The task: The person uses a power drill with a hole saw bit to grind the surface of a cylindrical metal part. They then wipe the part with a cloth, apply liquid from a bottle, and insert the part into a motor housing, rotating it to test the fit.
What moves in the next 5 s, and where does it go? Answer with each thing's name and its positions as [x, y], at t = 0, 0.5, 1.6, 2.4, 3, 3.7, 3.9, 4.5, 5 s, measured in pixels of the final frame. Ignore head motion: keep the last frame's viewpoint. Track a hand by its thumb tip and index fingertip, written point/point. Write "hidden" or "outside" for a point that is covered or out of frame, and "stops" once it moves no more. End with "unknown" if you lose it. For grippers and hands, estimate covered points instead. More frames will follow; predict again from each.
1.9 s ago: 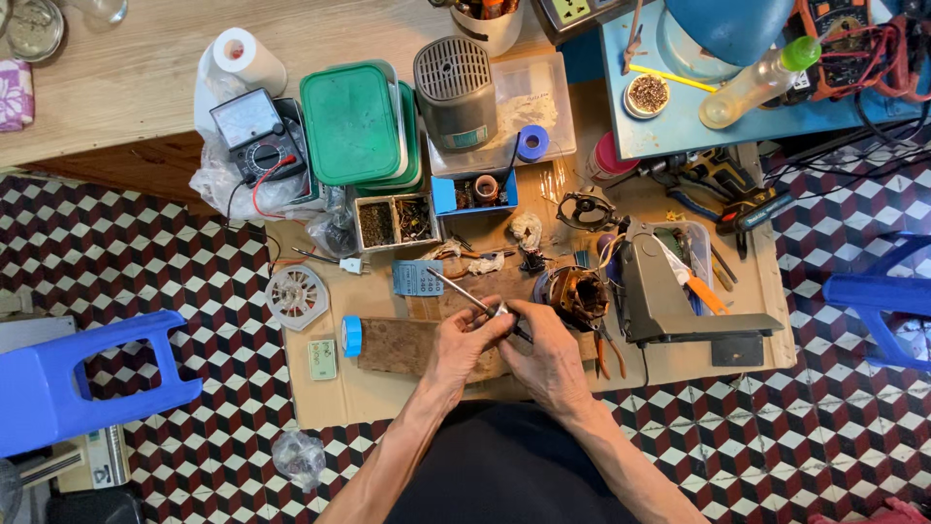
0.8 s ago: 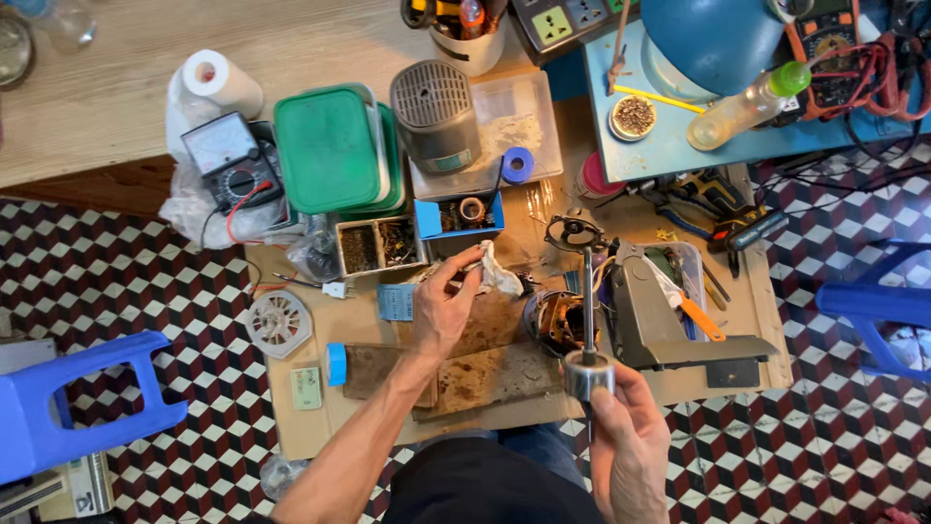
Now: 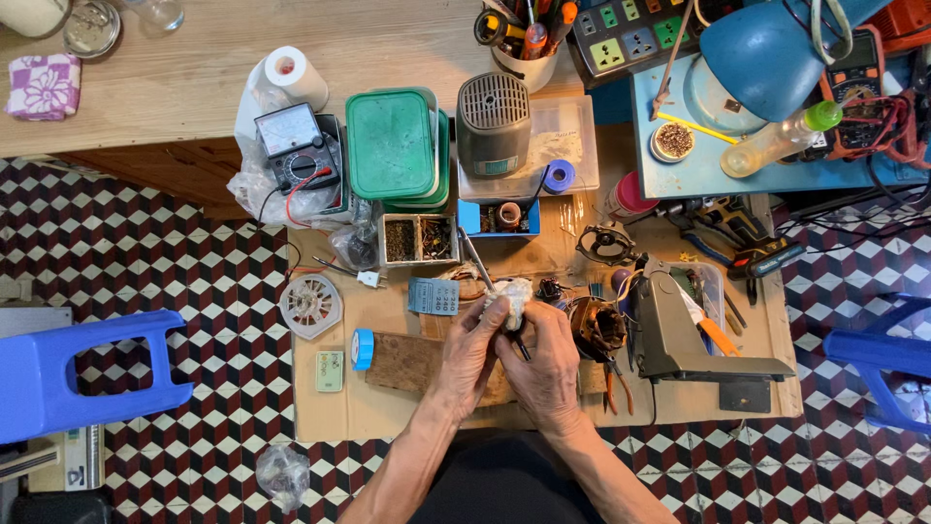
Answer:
metal rotor with shaft: [506, 317] [511, 347] [545, 333] [549, 358] [540, 366] [539, 365] [553, 366] [568, 393] [571, 401]
stained white cloth: [509, 298] [524, 348] [539, 333] [518, 317] [521, 345] [528, 337] [512, 323] [507, 325] [513, 329]
left hand: [497, 307]/[511, 297] [513, 339]/[540, 339] [533, 337]/[552, 328] [516, 315]/[523, 313] [520, 350]/[532, 351] [523, 339]/[533, 338] [508, 320]/[513, 326] stops
right hand: [498, 336]/[522, 304] [540, 267]/[509, 271] [566, 256]/[559, 268] [533, 373]/[552, 338] [534, 377]/[531, 351] [550, 353]/[534, 366] [537, 373]/[544, 363] [555, 404]/[563, 379] [556, 418]/[571, 382]

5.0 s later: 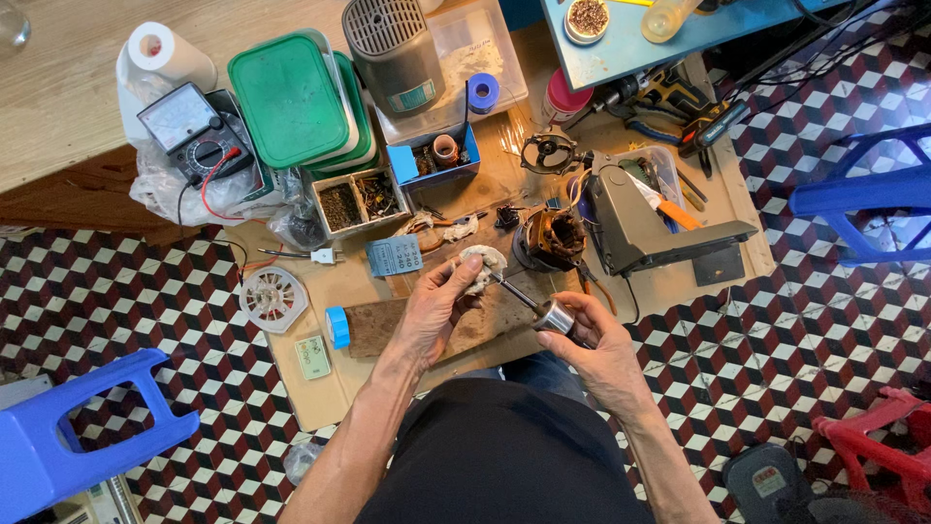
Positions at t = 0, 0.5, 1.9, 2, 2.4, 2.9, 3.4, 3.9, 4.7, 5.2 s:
metal rotor with shaft: [554, 319] [537, 305] [567, 314] [578, 319] [586, 316] [543, 299] [545, 318] [607, 291] [626, 237] [620, 249]
stained white cloth: [482, 266] [490, 304] [454, 295] [454, 295] [454, 295] [454, 295] [454, 295] [454, 295] [446, 285] [456, 301]
left hand: [473, 264]/[485, 265] [490, 310]/[494, 297] [516, 319]/[518, 307] [527, 322]/[528, 312] [535, 310]/[535, 300] [483, 309]/[492, 299] [488, 307]/[498, 304] [587, 256]/[586, 258] [457, 274]/[447, 267] [462, 292]/[461, 281]
right hand: [543, 339]/[551, 301] [534, 326]/[536, 288] [582, 337]/[559, 300] [592, 343]/[567, 305] [599, 345]/[577, 290] [578, 320]/[556, 254] [591, 334]/[564, 276] [606, 232]/[595, 232] [753, 176]/[726, 195] [753, 218]/[720, 232]

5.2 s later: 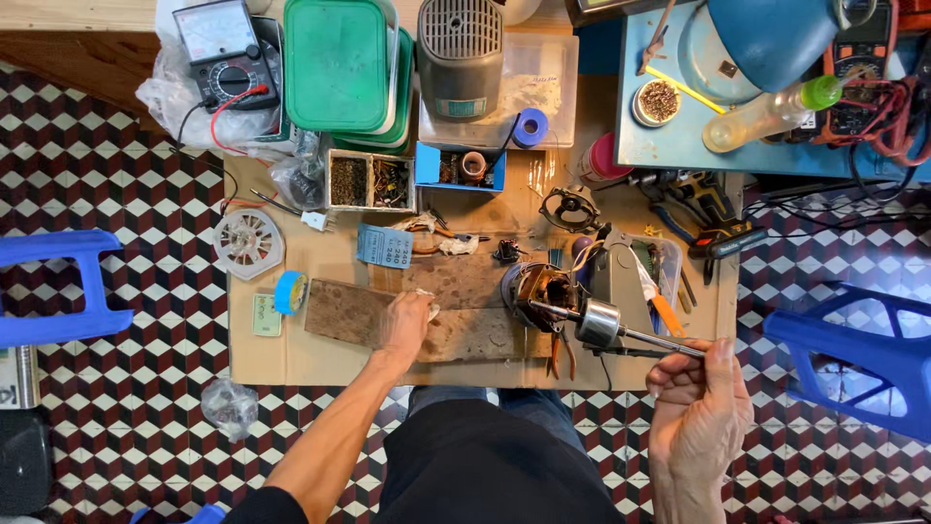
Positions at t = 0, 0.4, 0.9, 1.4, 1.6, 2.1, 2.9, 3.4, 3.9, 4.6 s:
metal rotor with shaft: [599, 323] [583, 295] [561, 287] [532, 297] [541, 298] [554, 284] [553, 248] [544, 212] [534, 227] [534, 244]
stained white cloth: [428, 304] [509, 294] [524, 300] [503, 304] [508, 305] [504, 283] hidden hidden hidden [452, 312]
clear bottle with green cap: [765, 116] [765, 116] [765, 116] [765, 116] [765, 116] [765, 116] [765, 116] [753, 117] [725, 206] [623, 260]
left hand: [436, 298]/[439, 286] [484, 281]/[486, 272] [506, 286]/[516, 270] [494, 285]/[502, 272] [501, 282]/[510, 269] [481, 270]/[484, 239] [544, 255]/[548, 250] [539, 213]/[534, 211] [540, 229]/[527, 225] [548, 254]/[526, 239]
right hand: [730, 347]/[696, 346] [698, 322]/[671, 322] [677, 311]/[648, 312] [606, 344]/[598, 331] [619, 346]/[600, 354] [602, 353]/[582, 370] [574, 320]/[552, 328] [694, 132]/[762, 118] [685, 232]/[720, 198] [626, 300]/[632, 247]

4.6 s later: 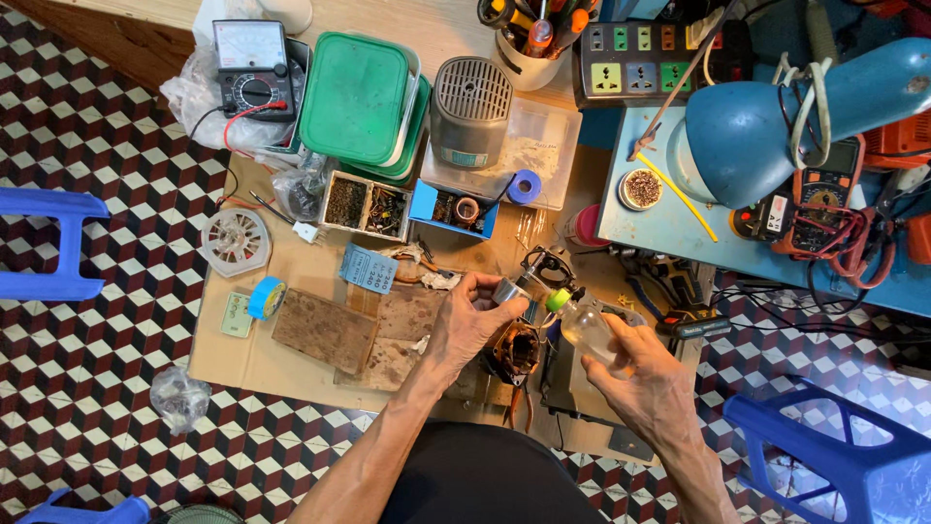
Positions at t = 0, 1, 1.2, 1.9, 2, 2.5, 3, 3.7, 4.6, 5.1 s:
metal rotor with shaft: [511, 294] [508, 293] [502, 286] [493, 283] [492, 283] [489, 280] [474, 288] [512, 284] [541, 385] [527, 361]
clear bottle with green cap: [588, 327] [584, 327] [592, 333] [558, 363] [557, 363] [550, 369] [732, 257] [716, 221] stops
left hand: [522, 307]/[505, 286] [519, 303]/[504, 286] [505, 287]/[495, 279] [494, 286]/[484, 278] [494, 286]/[484, 278] [486, 280]/[484, 274] [472, 285]/[472, 285] [495, 283]/[509, 285] [520, 380]/[542, 389] [401, 366]/[403, 363]
right hand: [588, 365]/[602, 314] [584, 362]/[604, 313] [583, 369]/[609, 317] [559, 389]/[569, 338] [561, 390]/[570, 339] [556, 398]/[565, 347] [688, 238]/[730, 225] [593, 404]/[578, 399] [619, 443]/[609, 456] [567, 393]/[570, 408]

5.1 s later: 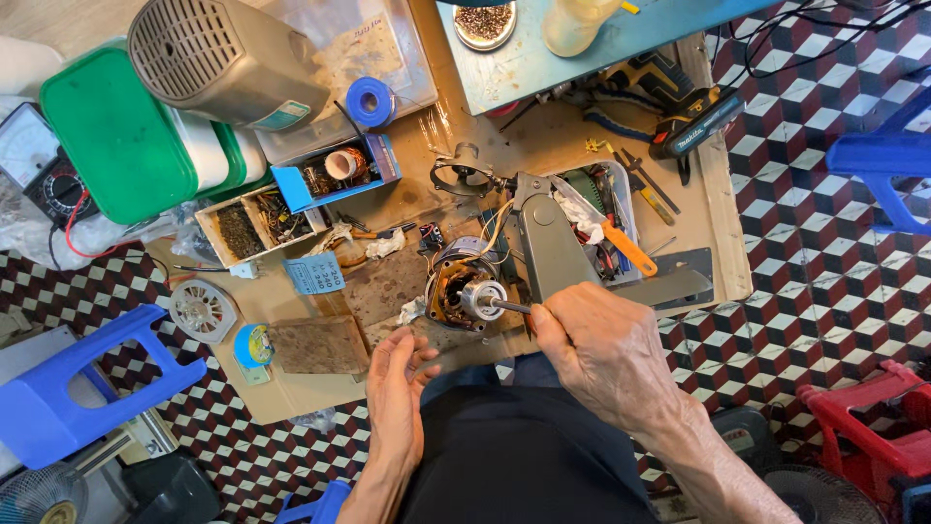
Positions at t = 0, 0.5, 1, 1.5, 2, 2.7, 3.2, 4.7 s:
metal rotor with shaft: [483, 300] [474, 298] [473, 296] [474, 294] [477, 291] [496, 272] [507, 261] [513, 259]
motor housing with copper windings: [464, 288] [463, 288] [463, 288] [467, 287] [476, 281] [486, 274] [492, 271] [495, 262]
left hand: [405, 340]/[413, 331] [415, 315]/[421, 299] [420, 312]/[429, 296] [426, 309]/[435, 292] [445, 296]/[449, 278] [518, 310]/[452, 244] [528, 296]/[455, 232] [429, 252]/[426, 215]
right hand: [540, 312]/[553, 323] [526, 305]/[548, 321] [514, 297]/[538, 308] [514, 291]/[545, 304] [522, 286]/[551, 287] [548, 250]/[576, 258] [562, 219]/[589, 260] [698, 242]/[673, 230]

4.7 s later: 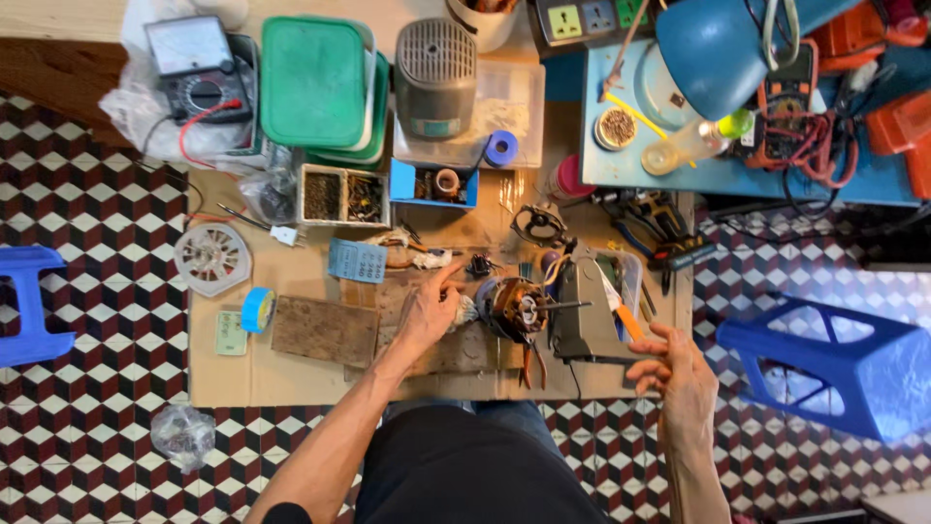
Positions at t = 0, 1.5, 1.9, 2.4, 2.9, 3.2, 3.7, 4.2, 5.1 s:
metal rotor with shaft: [529, 309] [524, 320] [521, 316] [513, 313] [512, 310] [516, 308] [523, 307] [550, 315] [563, 309]
motor housing with copper windings: [514, 307] [514, 321] [510, 316] [504, 313] [503, 309] [506, 309] [512, 308] [527, 312] [538, 306]
metal motor end cover: [538, 224] [577, 231] [600, 269] [605, 285] [601, 303] [605, 306] [607, 307] [622, 303] [623, 303]
gray fan neck with control panel: [585, 317] [591, 353] [552, 374] [546, 376] [548, 376] [550, 373] [549, 371] [545, 372] [556, 385]
left hand: [461, 279]/[466, 249] [533, 344]/[494, 289] [530, 343]/[493, 285] [525, 335]/[488, 276] [531, 328]/[490, 272] [534, 326]/[492, 271] [545, 326]/[500, 265] [561, 385]/[529, 358] [565, 396]/[542, 367]
right hand: [681, 333]/[654, 325] [584, 260]/[576, 252] [596, 289]/[586, 278] [614, 303]/[582, 286] [581, 331]/[568, 316] [618, 313]/[582, 311] [627, 296]/[606, 275] [664, 293]/[628, 285] [667, 288]/[640, 285]

